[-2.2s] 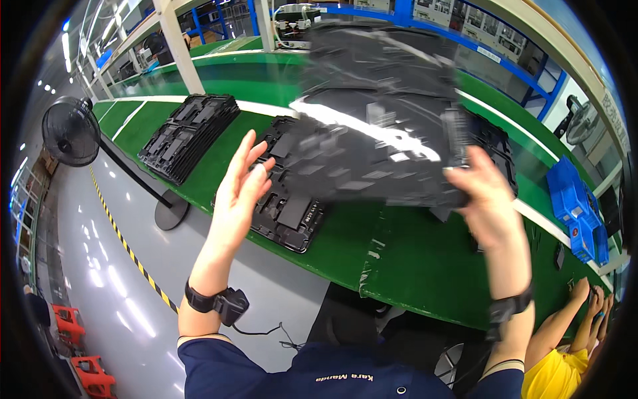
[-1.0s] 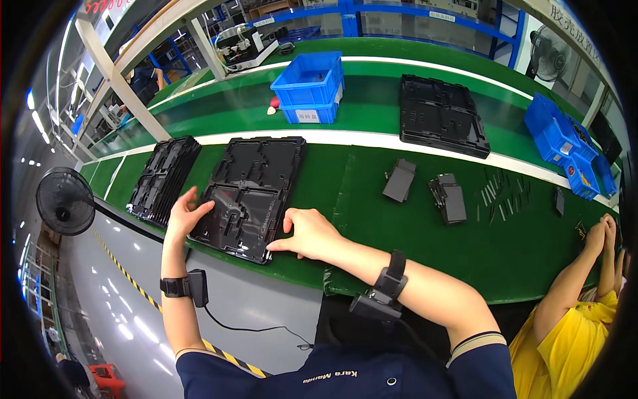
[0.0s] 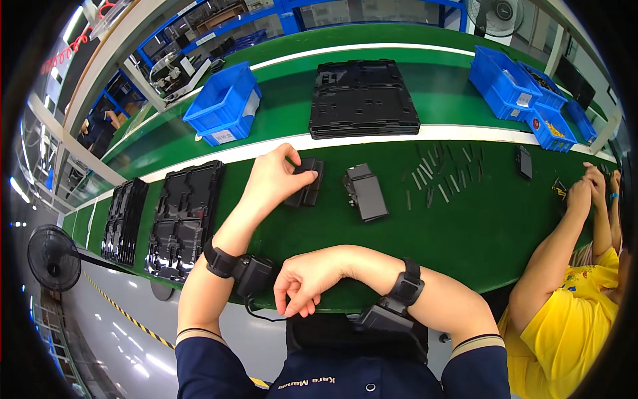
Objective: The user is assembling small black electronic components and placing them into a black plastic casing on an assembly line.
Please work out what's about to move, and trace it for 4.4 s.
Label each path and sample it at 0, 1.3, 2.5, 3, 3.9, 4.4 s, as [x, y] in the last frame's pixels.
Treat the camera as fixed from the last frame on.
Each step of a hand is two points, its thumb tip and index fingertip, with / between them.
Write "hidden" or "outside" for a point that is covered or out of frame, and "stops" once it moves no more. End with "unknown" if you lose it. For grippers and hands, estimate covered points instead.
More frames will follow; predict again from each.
flat black electronic component: [302, 180] [177, 196] stops
flat black electronic component: [313, 186] [316, 181] [215, 186] [202, 191] [206, 189] [209, 186]
left hand: [312, 178]/[294, 167] [182, 205]/[177, 195] [170, 218]/[175, 200] [161, 213]/[164, 197] [206, 211]/[202, 196] [173, 208]/[178, 194]
right hand: [291, 316]/[289, 313] [308, 192]/[318, 149] [204, 179]/[209, 163] [202, 199]/[197, 184] [215, 181]/[214, 171] [213, 176]/[212, 162]

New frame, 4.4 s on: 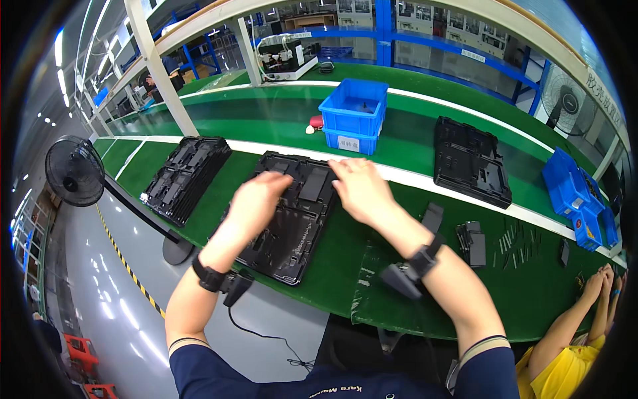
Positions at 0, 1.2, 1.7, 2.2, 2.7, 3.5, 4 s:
flat black electronic component: [432, 218] [417, 217] [246, 212] [248, 225] stops
flat black electronic component: [477, 244] [477, 244] [477, 244] [477, 244] [478, 244] [481, 242] [424, 265]
left hand: [276, 190]/[288, 178] [315, 203]/[319, 180] [246, 204]/[245, 204] [224, 214]/[220, 212] [247, 241]/[241, 222] [242, 238]/[236, 219] [399, 291]/[399, 233]
right hand: [336, 178]/[338, 163] [413, 226]/[425, 200] [316, 192]/[320, 169] [316, 198]/[319, 176] [457, 209]/[465, 211] [479, 242]/[486, 219] [424, 266]/[427, 244]

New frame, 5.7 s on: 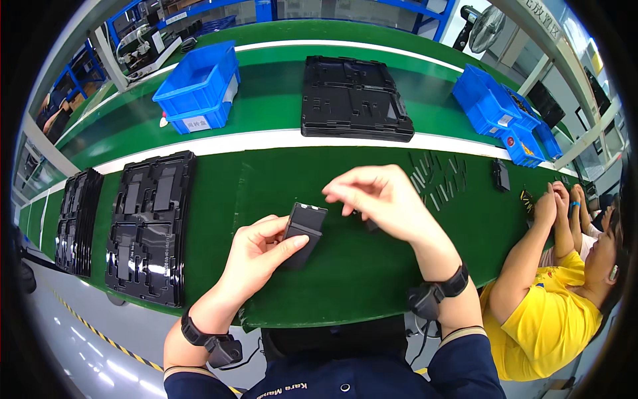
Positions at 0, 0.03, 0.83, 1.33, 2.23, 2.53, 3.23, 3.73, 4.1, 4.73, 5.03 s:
flat black electronic component: [302, 235] [303, 236] [298, 258] [297, 258] [312, 233] [303, 224] [311, 233] [311, 227] [311, 229] [310, 233] [309, 234]
left hand: [305, 241]/[308, 219] [306, 243]/[310, 220] [299, 234]/[302, 227] [297, 236]/[301, 229] [301, 241]/[298, 228] [293, 224]/[298, 212] [300, 230]/[305, 212] [302, 238]/[302, 214] stops
right hand: [345, 188]/[337, 187] [333, 199]/[324, 198] [322, 230]/[316, 232] [318, 239]/[315, 238] [384, 159]/[382, 157] [392, 176]/[397, 170] [356, 192]/[350, 173] [332, 205]/[328, 198] [330, 207]/[325, 200] [329, 207]/[323, 205] [328, 206]/[324, 206]

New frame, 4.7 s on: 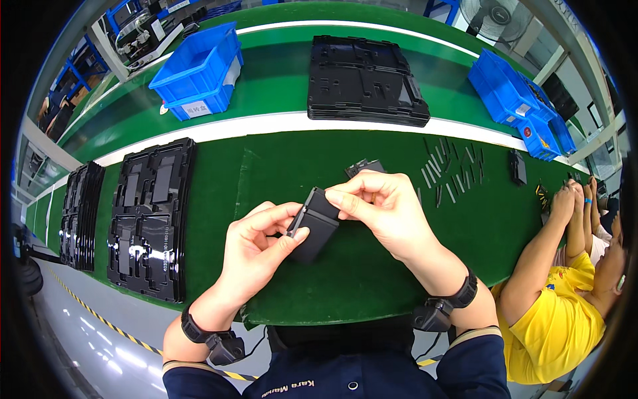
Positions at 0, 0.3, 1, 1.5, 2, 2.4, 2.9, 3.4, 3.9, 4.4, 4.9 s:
flat black electronic component: [313, 225] [312, 227] [315, 232] [316, 238] [312, 214] [315, 227] [328, 245] [311, 214] [305, 212] [310, 213] [331, 249]
left hand: [304, 236]/[305, 208] [305, 235]/[307, 208] [306, 240]/[309, 212] [309, 241]/[311, 213] [307, 242]/[310, 206] [313, 245]/[311, 209] [308, 240]/[312, 227] [301, 229]/[306, 208] [299, 229]/[300, 203] [303, 230]/[304, 203] [321, 264]/[326, 245]
right hand: [333, 198]/[327, 196] [332, 197]/[328, 197] [338, 195]/[331, 204] [332, 233]/[317, 202] [329, 207]/[330, 185] [322, 230]/[320, 207] [338, 250]/[335, 232] [345, 196]/[347, 203] [320, 216]/[314, 199] [325, 207]/[318, 203] [337, 255]/[323, 227]

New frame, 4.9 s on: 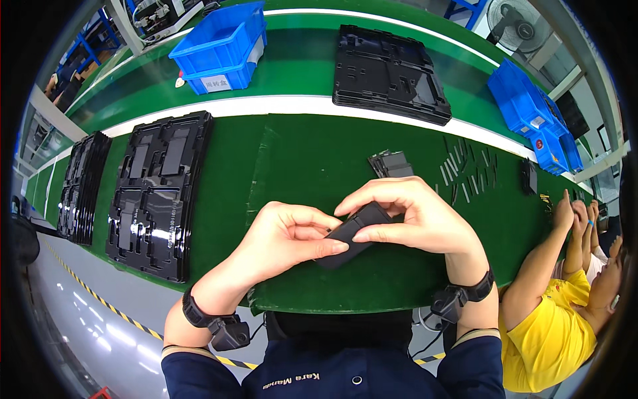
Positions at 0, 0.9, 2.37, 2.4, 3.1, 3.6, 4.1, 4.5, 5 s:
black plastic tray: [389, 71] [389, 71] [385, 58] [385, 55] [121, 174] [148, 194] [155, 187] stops
flat black electronic component: [351, 235] [264, 215] [158, 221] [158, 221] hidden hidden hidden hidden hidden
flat black electronic component: [396, 167] [396, 167] [396, 167] [396, 167] [396, 167] [396, 167] [396, 167] [396, 167] [394, 183]
left hand: [338, 250]/[345, 231] [247, 229]/[236, 183] [147, 257]/[138, 242] [144, 259]/[135, 244] [99, 235]/[91, 213] [114, 229]/[108, 215] [116, 220]/[109, 208] [217, 202]/[204, 150] [391, 188]/[375, 150]
right hand: [359, 241]/[346, 211] [361, 251]/[353, 161] [430, 81]/[444, 83] [428, 75]/[443, 76] [193, 247]/[209, 167] [180, 264]/[171, 219] [182, 252]/[174, 215] [447, 161]/[450, 158] [437, 174]/[441, 168]

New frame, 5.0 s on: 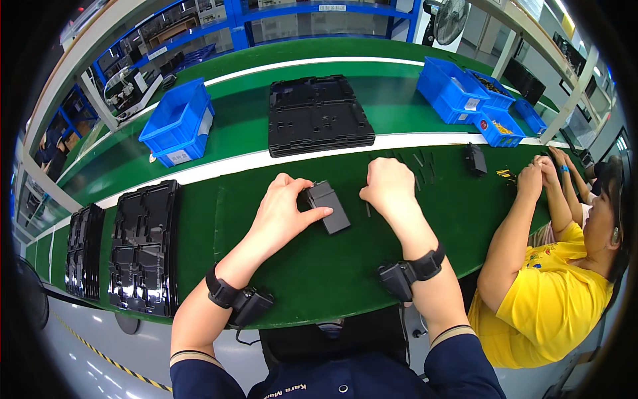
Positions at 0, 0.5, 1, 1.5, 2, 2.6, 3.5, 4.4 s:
flat black electronic component: [330, 207] [330, 205] [284, 212] [293, 223] [294, 227] [294, 243] [283, 256] [284, 224]
thin dark strip: hidden hidden [316, 167] [300, 192] [298, 202] hidden hidden hidden
left hand: [327, 212]/[308, 185] [327, 209]/[315, 185] [285, 216]/[288, 202] [295, 232]/[297, 218] [294, 235]/[296, 219] [297, 246]/[302, 233] [288, 260]/[293, 249] [291, 236]/[284, 199]
right hand: [374, 189]/[376, 183] [342, 189]/[343, 179] [315, 184]/[317, 179] [308, 196]/[305, 190] [305, 205]/[303, 203] [308, 216]/[305, 218] [297, 247]/[297, 238] [298, 221]/[297, 205]

